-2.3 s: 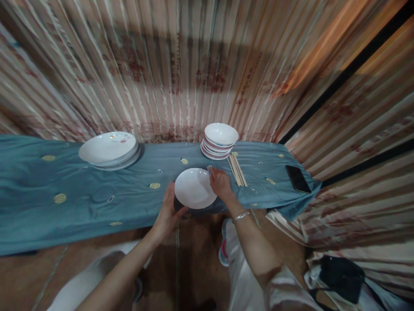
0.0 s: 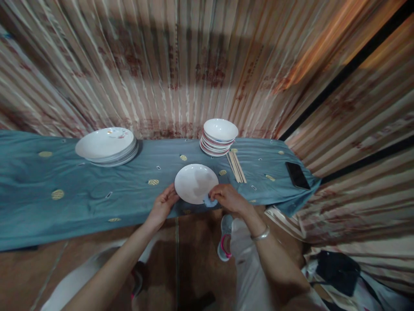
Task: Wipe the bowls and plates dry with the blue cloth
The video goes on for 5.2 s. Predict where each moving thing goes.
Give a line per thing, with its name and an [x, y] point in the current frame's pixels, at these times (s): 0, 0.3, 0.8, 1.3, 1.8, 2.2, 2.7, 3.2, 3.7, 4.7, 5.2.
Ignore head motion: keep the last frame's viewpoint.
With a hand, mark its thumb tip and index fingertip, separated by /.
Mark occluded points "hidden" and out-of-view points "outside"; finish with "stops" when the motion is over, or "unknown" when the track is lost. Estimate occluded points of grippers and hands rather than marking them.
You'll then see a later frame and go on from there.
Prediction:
plain white plate: [197, 184] [206, 181] [218, 177] [220, 178] stops
white plate with floral print: [105, 143] [105, 143] [105, 143] [105, 143] [105, 143] [105, 143] [104, 146] [102, 144] [133, 167] [153, 180] [156, 177]
blue cloth: [210, 200] [220, 194] [233, 184] [234, 181] [194, 191] [159, 199] [131, 166] [126, 164] [156, 193] hidden hidden
left hand: [183, 194]/[181, 184] [194, 193]/[192, 182] [207, 193]/[204, 180] [208, 194]/[204, 180] [182, 193]/[178, 182] [133, 178]/[117, 170] unknown
right hand: [216, 196]/[210, 204] [228, 190]/[220, 195] [239, 183]/[231, 186] [241, 180]/[232, 182] [204, 187]/[196, 191] [157, 183]/[152, 184] [129, 150]/[135, 142] [127, 149]/[128, 140] [156, 176]/[158, 164] unknown

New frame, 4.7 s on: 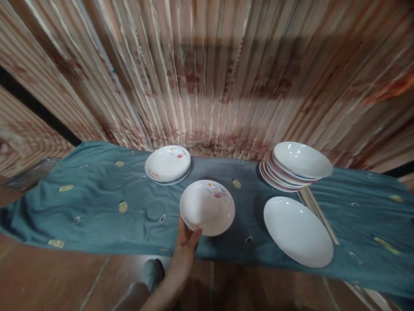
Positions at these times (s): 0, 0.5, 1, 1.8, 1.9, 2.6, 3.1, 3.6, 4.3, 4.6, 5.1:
white plate with floral print: [208, 208] [210, 204] [206, 205] [209, 200] [209, 200] [209, 201] [211, 203] [212, 206] [211, 207] [211, 207] [207, 210]
blue cloth: hidden hidden outside [201, 216] [199, 213] [219, 194] [222, 213] [212, 221] [210, 220] [203, 221] [194, 215]
left hand: [201, 226]/[186, 207] [194, 212]/[195, 206] [195, 215]/[197, 200] [192, 209]/[192, 196] [190, 207]/[191, 197] [191, 206]/[189, 197] [190, 205]/[192, 196] [193, 205]/[197, 196] [192, 204]/[198, 196] [191, 204]/[198, 197] [191, 204]/[198, 202]

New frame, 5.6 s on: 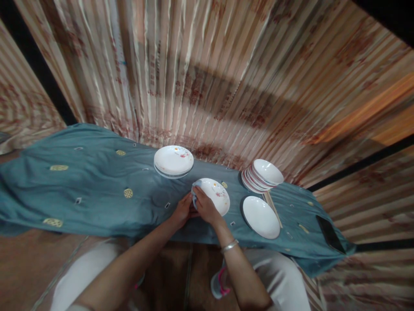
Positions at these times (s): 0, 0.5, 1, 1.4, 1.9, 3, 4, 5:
blue cloth: [195, 194] [198, 186] [207, 181] [213, 184] [219, 190] [215, 216] [198, 207] [204, 197]
right hand: [196, 201]/[191, 187] [198, 196]/[195, 182] [203, 193]/[202, 182] [209, 193]/[209, 183] [218, 198]/[217, 190] [218, 216]/[214, 210] [201, 205]/[195, 203] [207, 196]/[206, 189]

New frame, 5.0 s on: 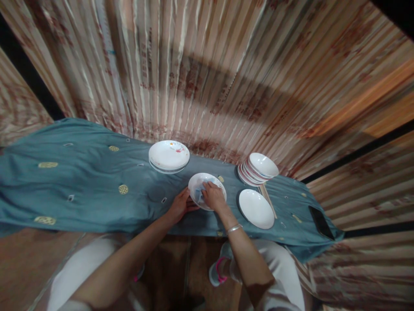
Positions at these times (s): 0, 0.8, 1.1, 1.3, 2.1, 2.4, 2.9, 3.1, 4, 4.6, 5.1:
white plate with floral print: [207, 192] [207, 191] [208, 191] [208, 191] [207, 191] [207, 191] [208, 190] [208, 190] [206, 192] [206, 190] [223, 189]
blue cloth: [201, 191] [209, 204] [206, 209] [204, 210] [188, 197] [188, 197] [198, 206] [204, 210] [216, 205] [235, 194] [242, 186]
left hand: [192, 190]/[194, 187] [189, 188]/[194, 188] [189, 187]/[195, 189] [189, 187]/[195, 189] [188, 185]/[193, 191] [188, 185]/[192, 193] [196, 191]/[194, 188] [194, 193]/[192, 187] [197, 203]/[194, 191] [206, 210]/[212, 212] [220, 194]/[216, 192]
right hand: [203, 191]/[202, 184] [212, 203]/[208, 198] [209, 205]/[204, 204] [206, 206]/[202, 206] [190, 192]/[186, 187] [190, 193]/[186, 188] [201, 208]/[196, 205] [206, 213]/[202, 210] [219, 202]/[216, 204] [242, 189]/[235, 191] unknown

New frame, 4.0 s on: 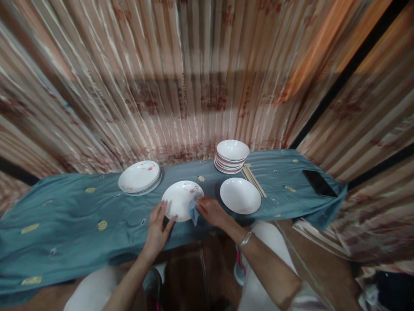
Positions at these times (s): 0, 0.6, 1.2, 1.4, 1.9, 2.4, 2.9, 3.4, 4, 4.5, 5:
blue cloth: [195, 210] [205, 193] [208, 183] [209, 179] [187, 173] [181, 177] [191, 182] [195, 188] [198, 187] [191, 178] [182, 177]
left hand: [173, 215]/[170, 204] [186, 219]/[192, 218] [182, 201]/[181, 199] [176, 196]/[178, 195] [173, 191]/[177, 190] [170, 191]/[177, 188] [169, 196]/[174, 191] [167, 197]/[172, 192] [170, 195]/[174, 190] [173, 195]/[176, 194] [173, 194]/[175, 193]
right hand: [196, 206]/[195, 209] [208, 186]/[206, 190] unknown

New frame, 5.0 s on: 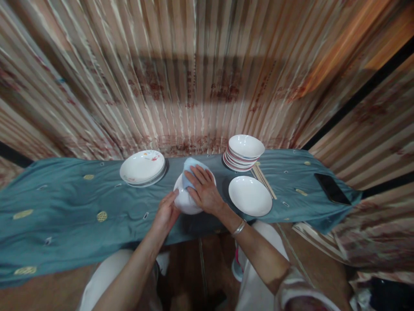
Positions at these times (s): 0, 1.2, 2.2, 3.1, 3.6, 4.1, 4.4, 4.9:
blue cloth: [191, 172] [205, 196] [197, 203] [180, 190] [177, 179] [171, 176] [175, 179] [189, 176]
left hand: [181, 189]/[182, 188] [173, 190]/[177, 185] [172, 190]/[180, 186] [167, 185]/[177, 185] [168, 181]/[175, 180] [175, 183]/[178, 184] [181, 186]/[180, 185] [181, 187]/[181, 185]
right hand: [188, 188]/[184, 173] [202, 208]/[205, 190] [195, 231]/[188, 215] [181, 215]/[173, 207] [176, 199]/[169, 191] [173, 179]/[168, 179] [177, 174]/[171, 175] [188, 168]/[183, 170]

